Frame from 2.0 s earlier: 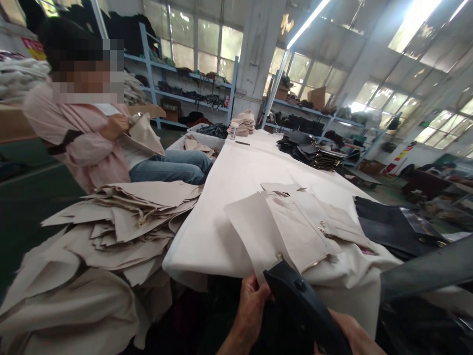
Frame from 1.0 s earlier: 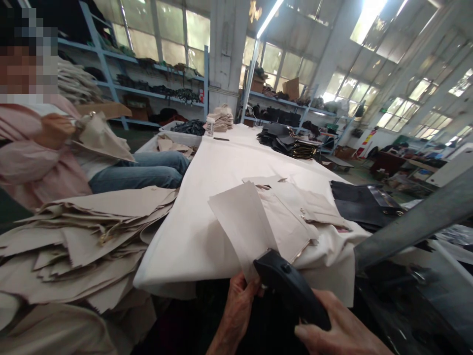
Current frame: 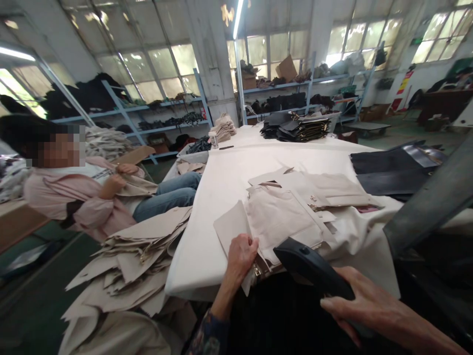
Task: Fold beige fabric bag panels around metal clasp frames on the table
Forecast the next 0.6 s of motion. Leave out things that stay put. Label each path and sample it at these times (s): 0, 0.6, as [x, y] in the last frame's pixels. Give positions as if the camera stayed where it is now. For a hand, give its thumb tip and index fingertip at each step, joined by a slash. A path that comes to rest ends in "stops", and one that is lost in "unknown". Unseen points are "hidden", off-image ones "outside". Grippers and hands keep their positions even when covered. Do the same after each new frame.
black handheld thread trimmer: [314, 269] [290, 267]
right hand: [320, 301]/[326, 304] [302, 301]/[300, 299]

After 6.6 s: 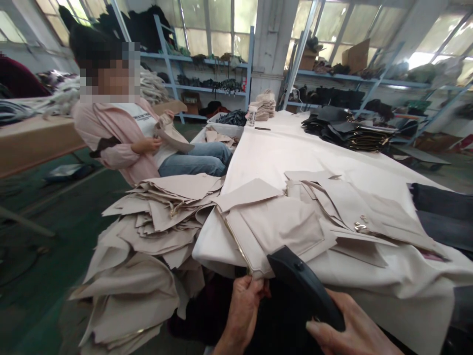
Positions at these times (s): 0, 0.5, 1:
beige bag panel with gold zipper: [270, 225] [273, 229] [285, 236]
left hand: [264, 280]/[264, 291] [228, 210]/[230, 204] [239, 209]/[237, 218]

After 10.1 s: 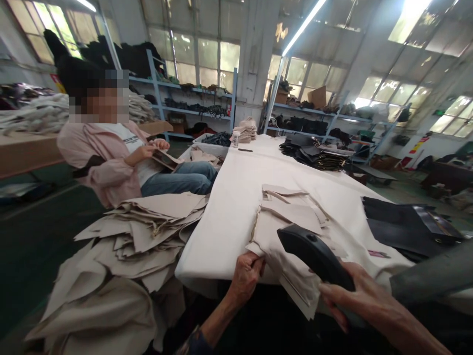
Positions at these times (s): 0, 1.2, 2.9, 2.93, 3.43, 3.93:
black handheld thread trimmer: [316, 257] hidden [299, 235] [299, 235] [319, 253] [315, 260]
beige bag panel with gold zipper: [288, 251] [288, 248] [288, 262] [288, 262] [291, 263] [295, 270]
left hand: [264, 256]/[261, 272] [262, 214]/[263, 220] [265, 225]/[267, 232] [265, 225]/[267, 233] [250, 229]/[253, 229] [268, 250]/[263, 235]

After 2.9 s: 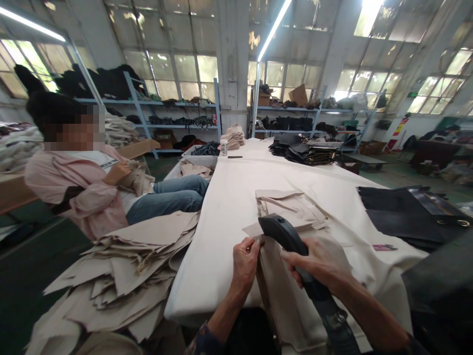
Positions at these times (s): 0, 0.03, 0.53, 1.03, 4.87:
black handheld thread trimmer: [296, 251] [296, 251] [321, 268] [318, 277] [328, 341]
beige bag panel with gold zipper: [290, 281] [290, 281] [294, 280] [300, 289] [239, 255]
left hand: [260, 240]/[263, 249] [259, 241]/[263, 249] [244, 247]/[248, 246] [267, 269]/[260, 250] [232, 326]/[248, 306]

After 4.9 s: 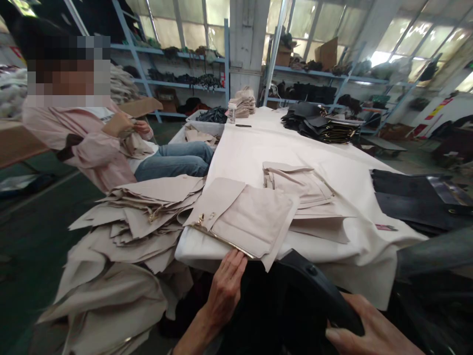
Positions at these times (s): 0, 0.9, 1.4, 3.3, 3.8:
black handheld thread trimmer: [321, 291] [275, 245] [233, 233] hidden hidden
beige bag panel with gold zipper: [244, 217] [246, 214] [249, 208] [247, 143] [257, 155]
left hand: [234, 271]/[249, 258] [207, 222]/[214, 224] [205, 220]/[211, 220] [261, 137]/[258, 140] [268, 180]/[268, 186]
right hand: [325, 329]/[327, 329] [274, 273]/[282, 277] [232, 253]/[237, 254] unknown

